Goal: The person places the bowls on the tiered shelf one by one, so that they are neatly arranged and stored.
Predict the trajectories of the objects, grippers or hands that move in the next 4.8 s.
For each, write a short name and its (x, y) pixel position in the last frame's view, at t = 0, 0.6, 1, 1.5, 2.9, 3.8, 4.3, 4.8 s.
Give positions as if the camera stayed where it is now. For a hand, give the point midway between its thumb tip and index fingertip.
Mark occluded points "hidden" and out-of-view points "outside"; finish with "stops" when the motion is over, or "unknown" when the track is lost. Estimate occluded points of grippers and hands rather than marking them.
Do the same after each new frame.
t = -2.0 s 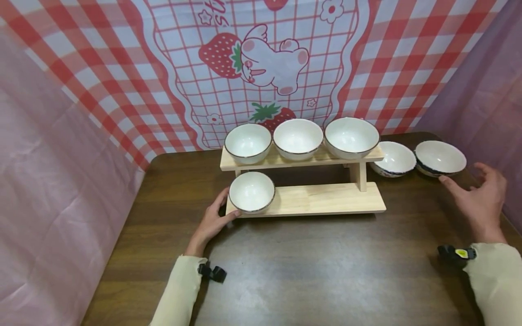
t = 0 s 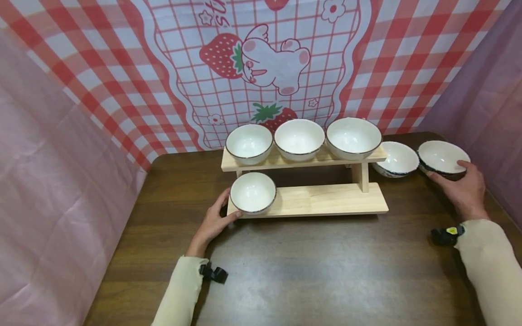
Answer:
white bowl with dark patterned rim: (444, 158) (443, 158) (443, 158) (444, 158) (454, 165) (450, 172) (441, 176) (427, 183)
right hand: (450, 167) (442, 165) (441, 164) (443, 164) (453, 169) (451, 178) (443, 181) (431, 188)

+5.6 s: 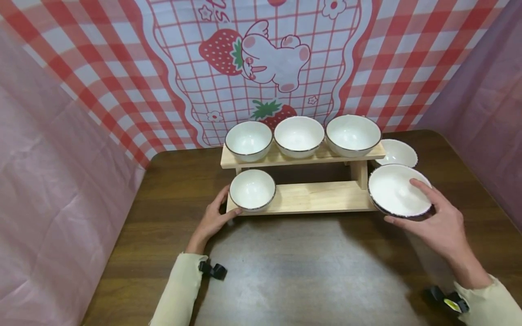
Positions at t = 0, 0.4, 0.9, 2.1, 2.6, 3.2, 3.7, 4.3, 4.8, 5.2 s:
white bowl with dark patterned rim: (400, 191) (384, 193) (365, 194) (324, 192) (313, 192) (309, 191) (306, 190) stops
right hand: (403, 198) (387, 201) (367, 201) (328, 197) (318, 198) (314, 197) (312, 195) (310, 193) (309, 192) (316, 191)

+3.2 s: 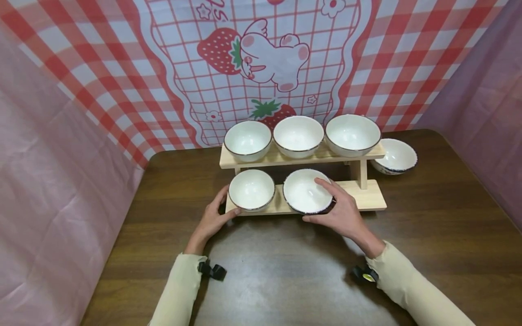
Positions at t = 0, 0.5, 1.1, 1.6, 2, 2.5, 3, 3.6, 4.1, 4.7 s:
right hand: (313, 197) (311, 195) (309, 193) (308, 192) (315, 191) (337, 186) (360, 182) (395, 173) (411, 165) (414, 161)

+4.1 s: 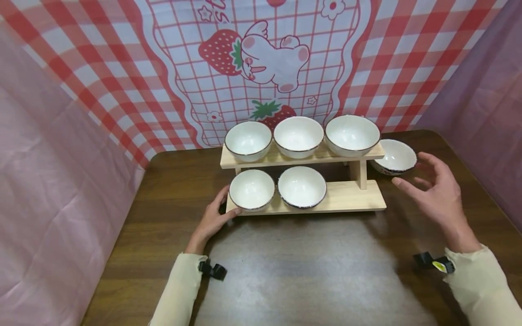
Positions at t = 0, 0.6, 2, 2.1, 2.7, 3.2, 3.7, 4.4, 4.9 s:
right hand: (410, 166) (413, 162) (401, 163) (400, 163) (394, 162) (392, 161) (395, 159) (401, 161) (406, 162)

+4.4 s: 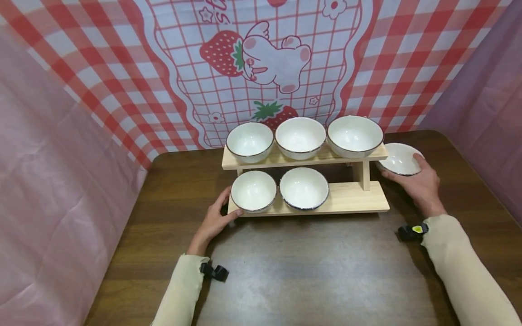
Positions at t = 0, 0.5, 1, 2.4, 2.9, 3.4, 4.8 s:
white bowl with dark patterned rim: (401, 159) (407, 161) (410, 162) (419, 169) (415, 177) (406, 183) (372, 189)
right hand: (405, 162) (409, 163) (413, 164) (423, 171) (420, 178) (410, 185) (377, 190)

